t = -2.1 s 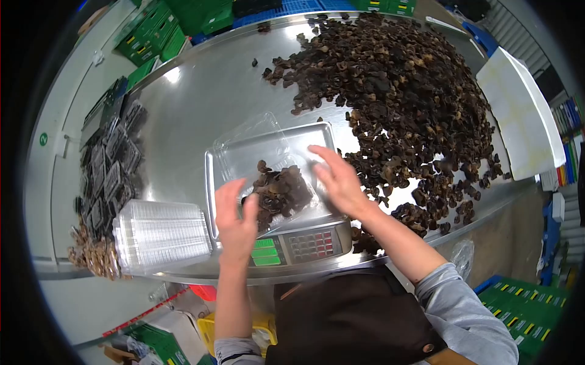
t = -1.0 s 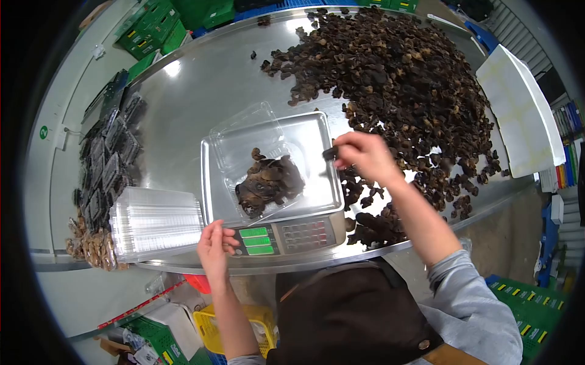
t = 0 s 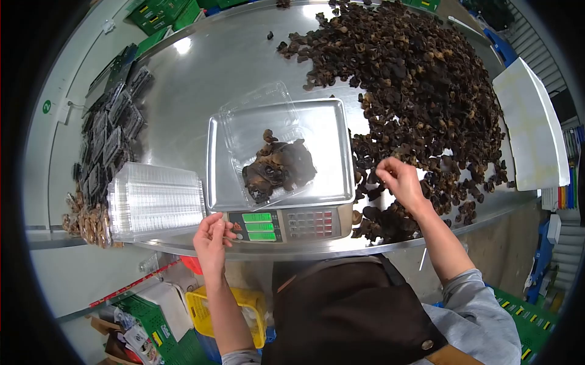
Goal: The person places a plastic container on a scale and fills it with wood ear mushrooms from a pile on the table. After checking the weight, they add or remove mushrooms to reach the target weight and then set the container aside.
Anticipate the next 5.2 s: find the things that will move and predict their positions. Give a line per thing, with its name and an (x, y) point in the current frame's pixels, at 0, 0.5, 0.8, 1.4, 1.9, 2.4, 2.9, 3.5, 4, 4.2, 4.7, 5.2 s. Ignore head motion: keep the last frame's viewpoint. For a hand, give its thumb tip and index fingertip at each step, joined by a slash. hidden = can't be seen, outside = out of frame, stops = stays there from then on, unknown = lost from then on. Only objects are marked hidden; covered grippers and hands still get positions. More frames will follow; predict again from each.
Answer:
clear plastic clamshell container: (269, 152) (268, 148) (277, 173) (198, 151) hidden hidden hidden hidden hidden hidden hidden hidden
clear plastic clamshell container: hidden hidden hidden hidden hidden hidden (216, 140) (282, 148) stops
handful of wood ear mushrooms: hidden hidden hidden hidden hidden hidden hidden hidden (406, 179) (406, 172) (296, 165) (299, 162)
left hand: (220, 219)/(221, 213) (230, 196)/(247, 196) (242, 202)/(245, 200) (147, 198)/(148, 200) (142, 208)/(130, 220) (128, 206)/(127, 210) (233, 196)/(231, 189) (390, 217)/(396, 179) (404, 193)/(404, 161) (406, 188)/(402, 154) (289, 186)/(286, 153) (247, 166)/(236, 136)
right hand: (377, 174)/(379, 170) (301, 92)/(293, 96) (320, 159)/(317, 142) (303, 173)/(298, 148) (313, 224)/(305, 216) (341, 230)/(331, 224) (394, 152)/(400, 132) (433, 197)/(447, 173) (405, 196)/(411, 163) (406, 190)/(410, 155) (307, 183)/(297, 157) (377, 178)/(380, 155)

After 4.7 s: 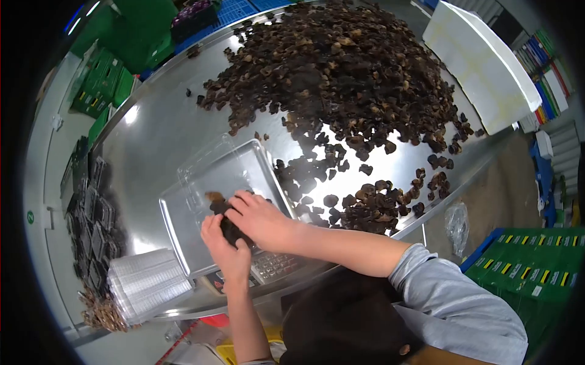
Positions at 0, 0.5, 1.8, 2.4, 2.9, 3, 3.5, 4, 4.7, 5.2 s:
clear plastic clamshell container: (224, 196) (224, 196) (224, 196) (224, 196) (220, 202) (232, 221) (235, 229) hidden hidden hidden
clear plastic clamshell container: hidden hidden hidden hidden hidden hidden hidden hidden (98, 309) (217, 204)
handful of wood ear mushrooms: (233, 222) (231, 221) (221, 224) (226, 226) (226, 226) (226, 226) (224, 231) hidden hidden hidden
left hand: (235, 241)/(220, 215) (191, 240)/(173, 218) (214, 243)/(202, 231) (201, 258)/(190, 248) (196, 263)/(204, 258) (198, 261)/(212, 255) (210, 272)/(205, 271) (106, 277)/(104, 280) (117, 301)/(119, 299) (236, 256)/(228, 242)
right hand: (249, 233)/(231, 214) (318, 199)/(312, 177) (236, 225)/(223, 203) (236, 211)/(229, 194) (235, 146)/(229, 148) (239, 168)/(233, 157) (264, 221)/(259, 214) (268, 255)/(263, 253) (320, 254)/(314, 247) (362, 184)/(357, 172)

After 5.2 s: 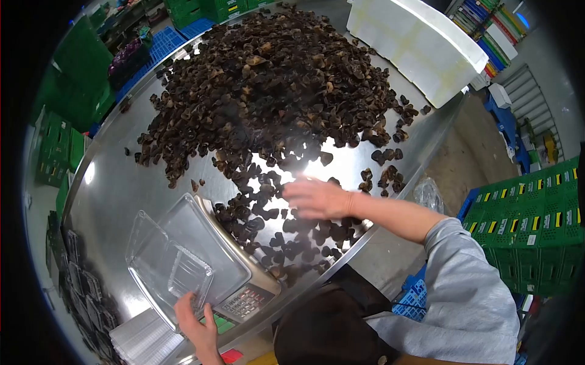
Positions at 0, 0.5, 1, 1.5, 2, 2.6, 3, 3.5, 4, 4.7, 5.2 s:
handful of wood ear mushrooms: hidden hidden hidden hidden hidden hidden (287, 228) (190, 274) (170, 282) (171, 293) (174, 293)
left hand: (203, 308)/(192, 298) (267, 289)/(260, 276) (313, 267)/(310, 253) (310, 269)/(307, 256) (314, 268)/(311, 256) (289, 274)/(276, 256) (290, 244)/(268, 214) (204, 277)/(171, 263) (191, 302)/(159, 290) (145, 304)/(130, 290) (164, 288)/(150, 269)
right hand: (300, 210)/(292, 200) (278, 123)/(276, 102) (344, 207)/(335, 196) (317, 120)/(312, 99) (327, 210)/(325, 191) (338, 211)/(328, 191) (302, 237)/(281, 213) (208, 276)/(175, 257) (191, 269)/(171, 269) (208, 246)/(191, 235) (184, 286)/(169, 275)

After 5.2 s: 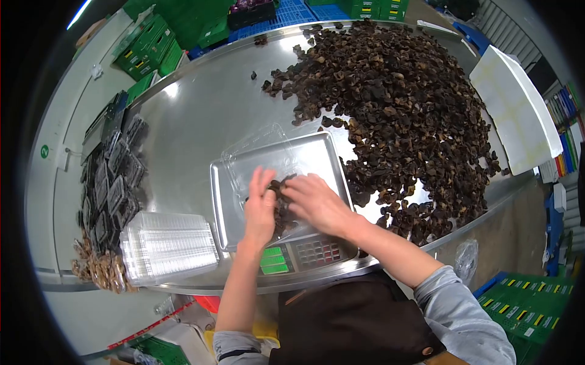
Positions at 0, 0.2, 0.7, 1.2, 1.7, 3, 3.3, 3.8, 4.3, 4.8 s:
clear plastic clamshell container: (267, 182) (267, 182) (280, 205) (253, 208) hidden hidden hidden hidden hidden hidden
handful of wood ear mushrooms: (282, 203) (281, 203) (277, 204) (238, 209) hidden hidden hidden hidden hidden hidden
handful of wood ear mushrooms: hidden hidden hidden hidden hidden hidden (399, 223) (404, 215) (356, 188) (305, 190)
left hand: (274, 193)/(265, 171) (213, 211)/(210, 197) (244, 236)/(255, 234) (221, 253)/(218, 254) (153, 241)/(141, 246) (304, 225)/(305, 213) (395, 240)/(403, 211) (398, 236)/(403, 196) (362, 210)/(355, 169) (293, 222)/(285, 184)
right hand: (295, 202)/(288, 184) (310, 180)/(305, 161) (316, 186)/(315, 175) (314, 208)/(307, 202) (317, 233)/(311, 231) (377, 202)/(375, 186) (409, 233)/(410, 217) (409, 229)/(413, 196) (371, 201)/(369, 161) (331, 204)/(322, 169)

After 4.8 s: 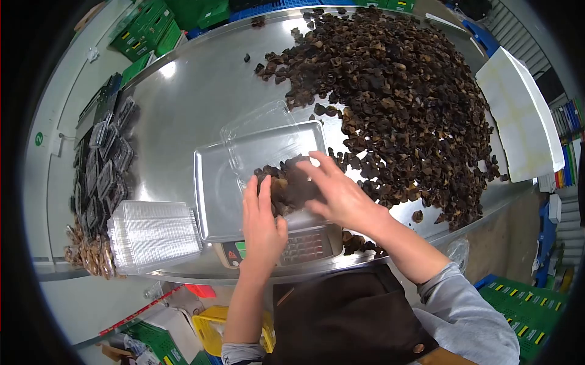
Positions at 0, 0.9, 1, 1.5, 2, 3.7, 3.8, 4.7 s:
clear plastic clamshell container: (270, 164) (270, 164) (270, 164) (272, 169) (270, 170) (272, 173) (272, 173) (273, 200)
handful of wood ear mushrooms: (288, 184) (281, 191) (281, 191) (281, 191) (281, 191) (281, 191) (281, 191) (270, 197)
left hand: (273, 217)/(266, 178) (194, 234)/(185, 220) (201, 232)/(192, 218) (259, 220)/(248, 209) (255, 219)/(246, 209) (225, 232)/(222, 223) (218, 234)/(215, 225) (250, 231)/(247, 227)
right hand: (314, 202)/(305, 164) (349, 183)/(338, 163) (336, 183)/(326, 161) (312, 193)/(315, 177) (348, 176)/(348, 152) (442, 130)/(432, 130) (507, 102)/(495, 88) (317, 196)/(316, 187)

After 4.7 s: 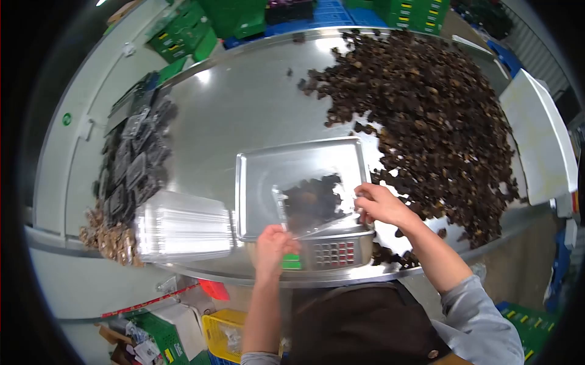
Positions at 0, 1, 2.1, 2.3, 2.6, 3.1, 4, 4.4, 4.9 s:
handful of wood ear mushrooms: hidden hidden hidden hidden (414, 208) (406, 207) (308, 195) stops
left hand: (289, 233)/(286, 229) (171, 233)/(164, 243) (395, 244)/(402, 222) (409, 231)/(407, 197) (416, 231)/(420, 188) (426, 211)/(424, 185) (317, 214)/(301, 184) (315, 210)/(293, 183) (228, 216)/(227, 206)
right hand: (357, 204)/(355, 196) (343, 243)/(336, 237) (415, 222)/(417, 208) (454, 206)/(459, 187) (443, 217)/(449, 187) (425, 214)/(425, 188) (327, 213)/(319, 176) (404, 171)/(412, 153) (411, 183)/(412, 178)

